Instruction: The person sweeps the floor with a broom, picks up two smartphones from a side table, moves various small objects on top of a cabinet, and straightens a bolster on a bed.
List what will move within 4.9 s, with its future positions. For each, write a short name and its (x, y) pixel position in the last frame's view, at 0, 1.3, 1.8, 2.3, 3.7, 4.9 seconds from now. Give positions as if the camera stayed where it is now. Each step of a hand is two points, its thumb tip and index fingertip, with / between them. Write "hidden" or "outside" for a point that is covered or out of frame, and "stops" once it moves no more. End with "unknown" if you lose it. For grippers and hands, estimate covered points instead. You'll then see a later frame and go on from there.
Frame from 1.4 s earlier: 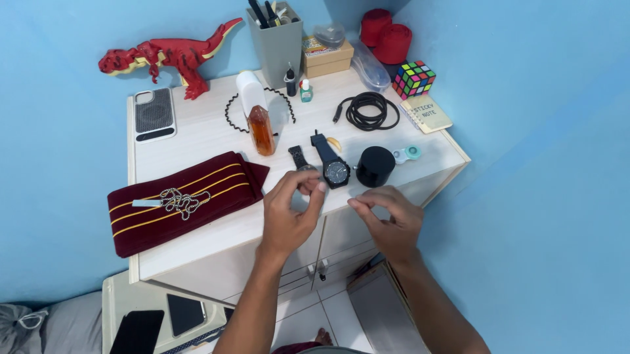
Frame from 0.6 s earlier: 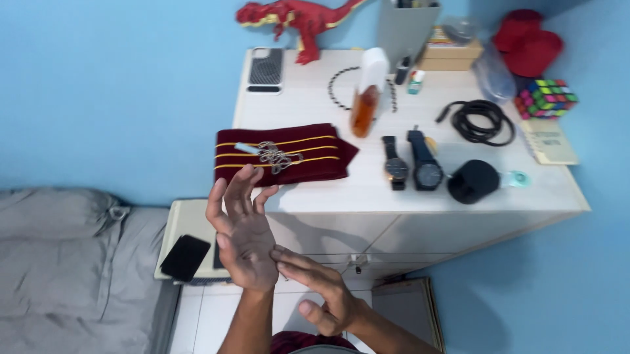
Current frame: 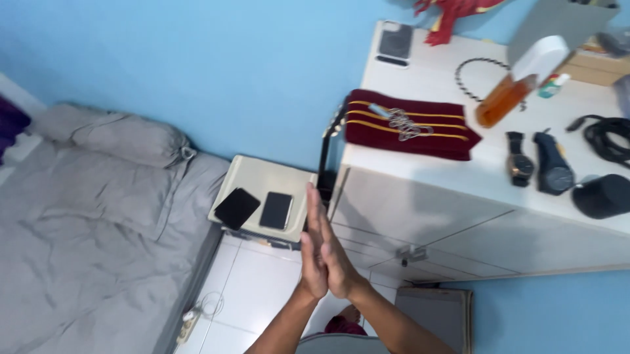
grey bolster pillow: (113, 136) (113, 136) (113, 136) (113, 136) (139, 139) (15, 150)
left hand: (302, 235)/(315, 191) (93, 342)/(121, 315) (70, 248)/(90, 234) (42, 211)/(62, 204) (133, 193)/(139, 195) (83, 188)/(95, 179)
right hand: (327, 247)/(320, 195) (122, 292)/(121, 270) (124, 222)/(117, 205) (118, 198)/(114, 184) (183, 153)/(190, 150) outside

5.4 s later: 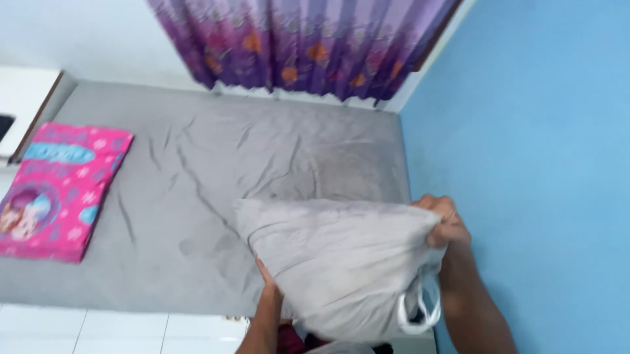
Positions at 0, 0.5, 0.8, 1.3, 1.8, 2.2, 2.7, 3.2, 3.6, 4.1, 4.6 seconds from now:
grey bolster pillow: (335, 261) (276, 251) (280, 260) (289, 260) (307, 276) (322, 288) (290, 278) (272, 314) (253, 322) (253, 318) (254, 316)
left hand: (258, 251)/(275, 247) (270, 262)/(277, 270) (264, 256)/(265, 275) (266, 261)/(273, 260) (302, 275)/(304, 277) (260, 295)/(269, 296) unknown
right hand: (430, 236)/(431, 231) (357, 246)/(365, 255) (357, 275)/(367, 272) (362, 274)/(371, 276) (312, 281)/(311, 269) (295, 281)/(310, 286) (326, 319)/(333, 313) outside/(180, 339) (259, 300)/(259, 290) (314, 241)/(311, 249) (327, 275)/(327, 282)

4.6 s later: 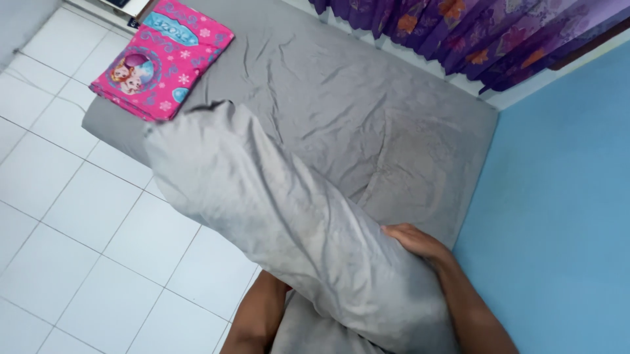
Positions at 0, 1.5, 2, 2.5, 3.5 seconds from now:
grey bolster pillow: (305, 231) (368, 208) (382, 104) stops
right hand: (385, 226)/(378, 233) (383, 189)/(383, 191) (416, 107)/(415, 107) (390, 196)/(392, 182) (403, 224)/(402, 213)

